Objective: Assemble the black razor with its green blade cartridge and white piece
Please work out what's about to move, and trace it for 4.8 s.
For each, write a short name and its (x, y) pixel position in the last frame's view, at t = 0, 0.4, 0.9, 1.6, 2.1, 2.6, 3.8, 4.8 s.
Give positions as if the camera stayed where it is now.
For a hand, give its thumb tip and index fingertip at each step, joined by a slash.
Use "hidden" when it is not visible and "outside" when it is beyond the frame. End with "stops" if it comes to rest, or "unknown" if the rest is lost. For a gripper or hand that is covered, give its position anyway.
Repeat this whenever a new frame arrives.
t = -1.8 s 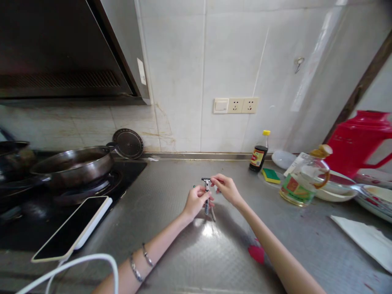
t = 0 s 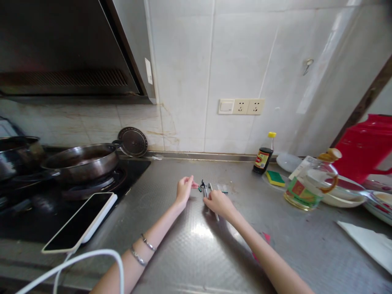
green blade cartridge: (200, 189) (200, 189) (200, 189) (199, 186) (208, 184) (210, 187) (218, 181) (213, 185)
left hand: (193, 176)/(194, 182) (193, 176)/(194, 183) (195, 189)/(194, 185) (201, 191)/(201, 184) (209, 191)/(210, 181) (211, 193)/(211, 184) (212, 191)/(211, 178) (212, 189)/(213, 190)
right hand: (207, 199)/(210, 205) (207, 201)/(209, 204) (216, 189)/(218, 195) (227, 186)/(227, 191) (215, 185)/(213, 186) (212, 190)/(210, 188) (217, 183)/(216, 184) (216, 183)/(215, 183)

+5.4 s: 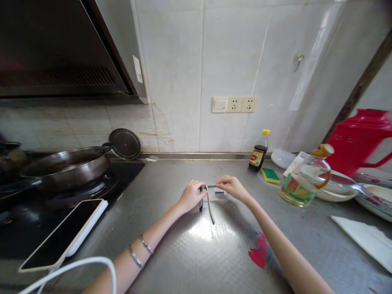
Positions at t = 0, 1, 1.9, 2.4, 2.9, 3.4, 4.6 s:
black razor: (201, 203) (201, 203) (201, 203) (201, 203) (201, 203) (197, 199) (245, 191)
green blade cartridge: (212, 186) (217, 188) (218, 189) (219, 189) hidden hidden hidden
left hand: (207, 192)/(208, 188) (217, 194)/(217, 181) (216, 193)/(216, 183) (216, 189)/(216, 178) (204, 200)/(198, 203) (203, 204)/(199, 204) (211, 204)/(206, 205)
right hand: (217, 185)/(217, 187) (223, 187)/(221, 189) (222, 188)/(217, 189) (223, 187)/(217, 186) (215, 190)/(210, 189) (214, 200)/(208, 200) (244, 190)/(246, 195)

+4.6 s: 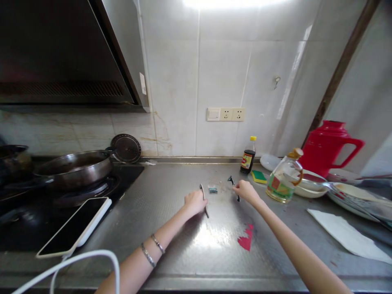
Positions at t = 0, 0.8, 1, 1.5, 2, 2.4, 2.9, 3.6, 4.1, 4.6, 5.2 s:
white toothbrush: (204, 200) (205, 200) (209, 194) (225, 198) (251, 195) stops
clear plastic blade case: (213, 189) (213, 189) (213, 189) (213, 189) (213, 189) (213, 188) (213, 188) (227, 187) (239, 186) (254, 194) (254, 193)
left hand: (206, 200)/(202, 201) (205, 200)/(203, 200) (209, 197)/(207, 199) (224, 200)/(220, 200) (216, 193)/(213, 188) (211, 195)/(211, 184) (211, 193)/(212, 183) (226, 196)/(226, 179) (225, 193)/(224, 178) (213, 190)/(213, 180) (206, 191)/(207, 183)
right hand: (234, 188)/(236, 193) (238, 191)/(240, 194) (230, 188)/(233, 196) (222, 190)/(225, 198) (247, 188)/(250, 193) (246, 193)/(250, 197) (241, 193)/(248, 197) (236, 197)/(226, 180) (243, 196)/(236, 186) (257, 200)/(249, 190) (251, 190)/(247, 183)

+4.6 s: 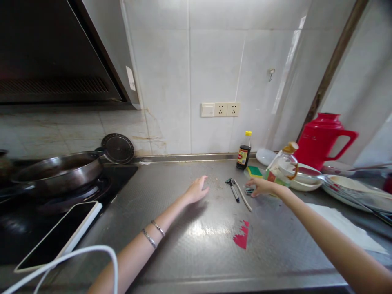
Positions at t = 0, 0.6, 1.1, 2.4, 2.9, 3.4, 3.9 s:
left hand: (208, 189)/(208, 179) (202, 190)/(202, 181) (177, 192)/(178, 188) stops
right hand: (253, 197)/(245, 186) (247, 187)/(243, 180) (216, 180)/(216, 185) (211, 192)/(208, 189) (211, 192)/(208, 189) (217, 186)/(214, 184) (235, 186)/(236, 186)

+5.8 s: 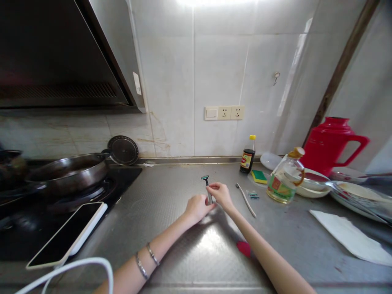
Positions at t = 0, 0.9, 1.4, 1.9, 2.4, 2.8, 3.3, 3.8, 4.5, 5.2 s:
black razor: (208, 189) (194, 189) (186, 192) (187, 191) (185, 191) (186, 190) (189, 191) (187, 192) (183, 195) (188, 194)
white toothbrush: (246, 200) (246, 200) (246, 200) (246, 200) (243, 197) (243, 198) (241, 197) (206, 196) (193, 201) (200, 213)
left hand: (215, 206)/(207, 207) (197, 200)/(194, 202) (187, 203)/(185, 206) (188, 204)/(185, 207) (190, 202)/(185, 206) (188, 199)/(186, 202) (192, 200)/(188, 202) (187, 194)/(185, 201) (186, 197)/(185, 202) (191, 193)/(192, 195)
right hand: (207, 187)/(208, 188) (208, 185)/(206, 188) (216, 184)/(213, 188) (234, 185)/(234, 183) (245, 197)/(248, 198) (246, 198)/(247, 198) (242, 195)/(244, 197) (208, 196)/(209, 197) (206, 194)/(208, 196) (259, 199)/(249, 190)

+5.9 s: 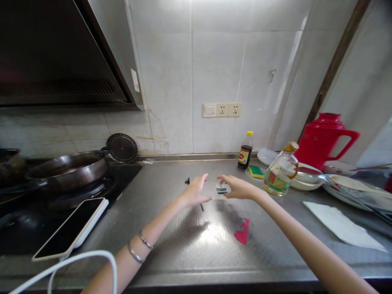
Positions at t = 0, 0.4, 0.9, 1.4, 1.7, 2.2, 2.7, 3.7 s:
clear plastic blade case: (222, 187) (214, 191) (209, 190) stops
left hand: (211, 200)/(209, 175) (212, 200)/(212, 178) (208, 193)/(208, 178) (205, 194)/(207, 183) (186, 186)/(187, 186) (173, 186)/(175, 185) (173, 185)/(176, 185) (177, 186)/(178, 187)

